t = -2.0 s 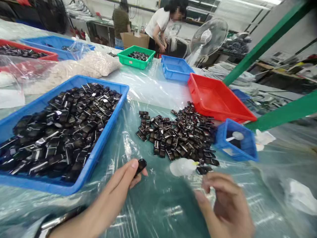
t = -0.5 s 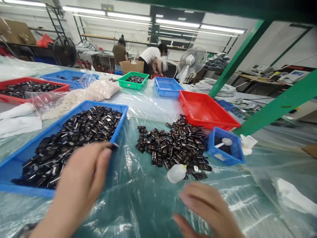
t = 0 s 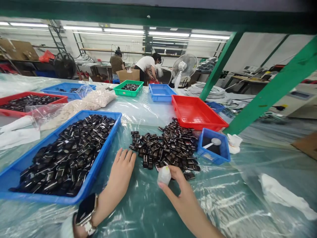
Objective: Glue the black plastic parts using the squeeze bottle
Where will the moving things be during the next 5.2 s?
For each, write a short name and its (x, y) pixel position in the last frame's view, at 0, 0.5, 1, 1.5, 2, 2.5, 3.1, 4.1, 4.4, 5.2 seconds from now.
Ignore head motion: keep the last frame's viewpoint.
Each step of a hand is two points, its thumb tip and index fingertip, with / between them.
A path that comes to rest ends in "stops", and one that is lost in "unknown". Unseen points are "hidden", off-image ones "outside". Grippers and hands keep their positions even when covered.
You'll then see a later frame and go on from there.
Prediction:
translucent squeeze bottle with yellow nozzle: (164, 176) (168, 177) (171, 181) (170, 186) (166, 188) (166, 190) (164, 189) (163, 189) (164, 189) (166, 191)
black plastic part: hidden (134, 182) (132, 180) (132, 187) (136, 196) (136, 201) (135, 199) (134, 194) stops
left hand: (131, 159)/(137, 156) (142, 177)/(139, 185) (136, 183)/(142, 176) (138, 190)/(142, 180) (141, 202)/(146, 192) (141, 205)/(146, 196) (141, 203)/(145, 194) (138, 198)/(142, 188) stops
right hand: (162, 178)/(162, 170) (164, 178)/(163, 167) (169, 183)/(171, 175) (168, 185)/(166, 181) (167, 189)/(163, 183) (167, 200)/(162, 186) (165, 199)/(160, 184) (164, 193)/(160, 183) (164, 193)/(161, 184) (163, 201)/(161, 185)

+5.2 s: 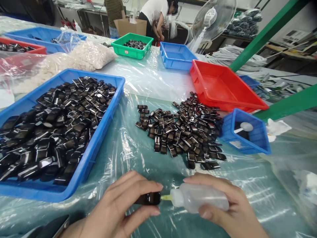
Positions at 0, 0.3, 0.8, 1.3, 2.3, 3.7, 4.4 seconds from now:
translucent squeeze bottle with yellow nozzle: (199, 199) (199, 199) (199, 199) (203, 194) (207, 185) (186, 170) (186, 170)
black plastic part: (149, 198) (149, 198) (148, 195) (152, 188) (146, 180) (144, 187) (149, 202)
left hand: (161, 208)/(164, 190) (160, 210)/(162, 191) (160, 206)/(162, 186) (145, 192)/(159, 173) (144, 184)/(155, 170) (141, 191)/(157, 178) (145, 206)/(166, 198)
right hand: (190, 208)/(187, 185) (188, 206)/(187, 184) (195, 206)/(187, 182) (195, 202)/(192, 179) (200, 184)/(193, 172) (159, 190)/(160, 192) (160, 204)/(154, 193)

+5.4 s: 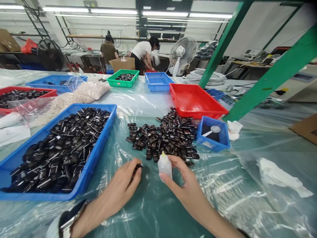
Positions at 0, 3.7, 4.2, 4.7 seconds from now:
black plastic part: (137, 169) (134, 184) (134, 185) (128, 174)
left hand: (140, 166)/(142, 170) (136, 189)/(142, 177) (136, 189)/(142, 178) (129, 177)/(135, 167)

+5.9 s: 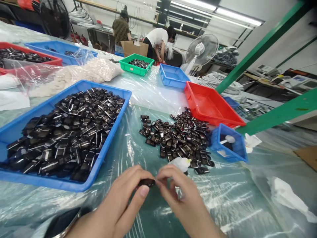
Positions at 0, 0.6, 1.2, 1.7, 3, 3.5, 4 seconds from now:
translucent squeeze bottle with yellow nozzle: (179, 165) (179, 165) (179, 165) (179, 165) (179, 165) (179, 165) (184, 171)
black plastic part: (146, 182) (155, 194) (159, 203) (155, 195) (158, 205) hidden hidden
left hand: (146, 184)/(156, 183) (156, 200)/(165, 185) (159, 210)/(169, 194) (158, 200)/(167, 195) (162, 212)/(169, 200) (119, 146)/(119, 123) (155, 153)/(155, 150)
right hand: (160, 178)/(156, 183) (166, 200)/(168, 198) (167, 197)/(167, 195) (162, 187)/(162, 186) (166, 205)/(166, 191) (193, 174)/(207, 157) (181, 173)/(182, 162)

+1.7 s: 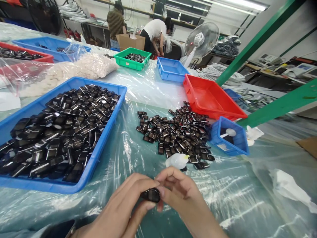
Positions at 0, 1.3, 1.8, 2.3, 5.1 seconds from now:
translucent squeeze bottle with yellow nozzle: (177, 161) (177, 161) (177, 161) (182, 167) (192, 186)
black plastic part: (151, 194) (153, 204) hidden hidden hidden
left hand: (153, 200)/(163, 193) (157, 212)/(165, 198) (111, 144)/(110, 120) (152, 149)/(153, 146) (148, 182)/(155, 175)
right hand: (157, 185)/(158, 184) (161, 205)/(162, 189) (190, 170)/(205, 152) (178, 169)/(180, 158) (190, 192)/(183, 174)

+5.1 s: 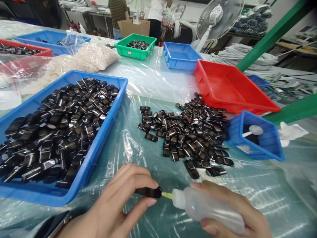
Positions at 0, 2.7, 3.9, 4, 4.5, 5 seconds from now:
translucent squeeze bottle with yellow nozzle: (207, 210) (212, 193) (188, 171) stops
black plastic part: (150, 192) (144, 173) (142, 185) (144, 189) (151, 214) hidden
left hand: (148, 194)/(157, 188) (144, 176)/(147, 168) (143, 188)/(152, 183) (146, 193)/(155, 188) (152, 214)/(166, 211) (117, 152)/(115, 123)
right hand: (203, 216)/(193, 188) (207, 189)/(198, 170) (161, 199)/(163, 201) (166, 210)/(169, 209) (166, 222)/(166, 202) (228, 191)/(251, 178)

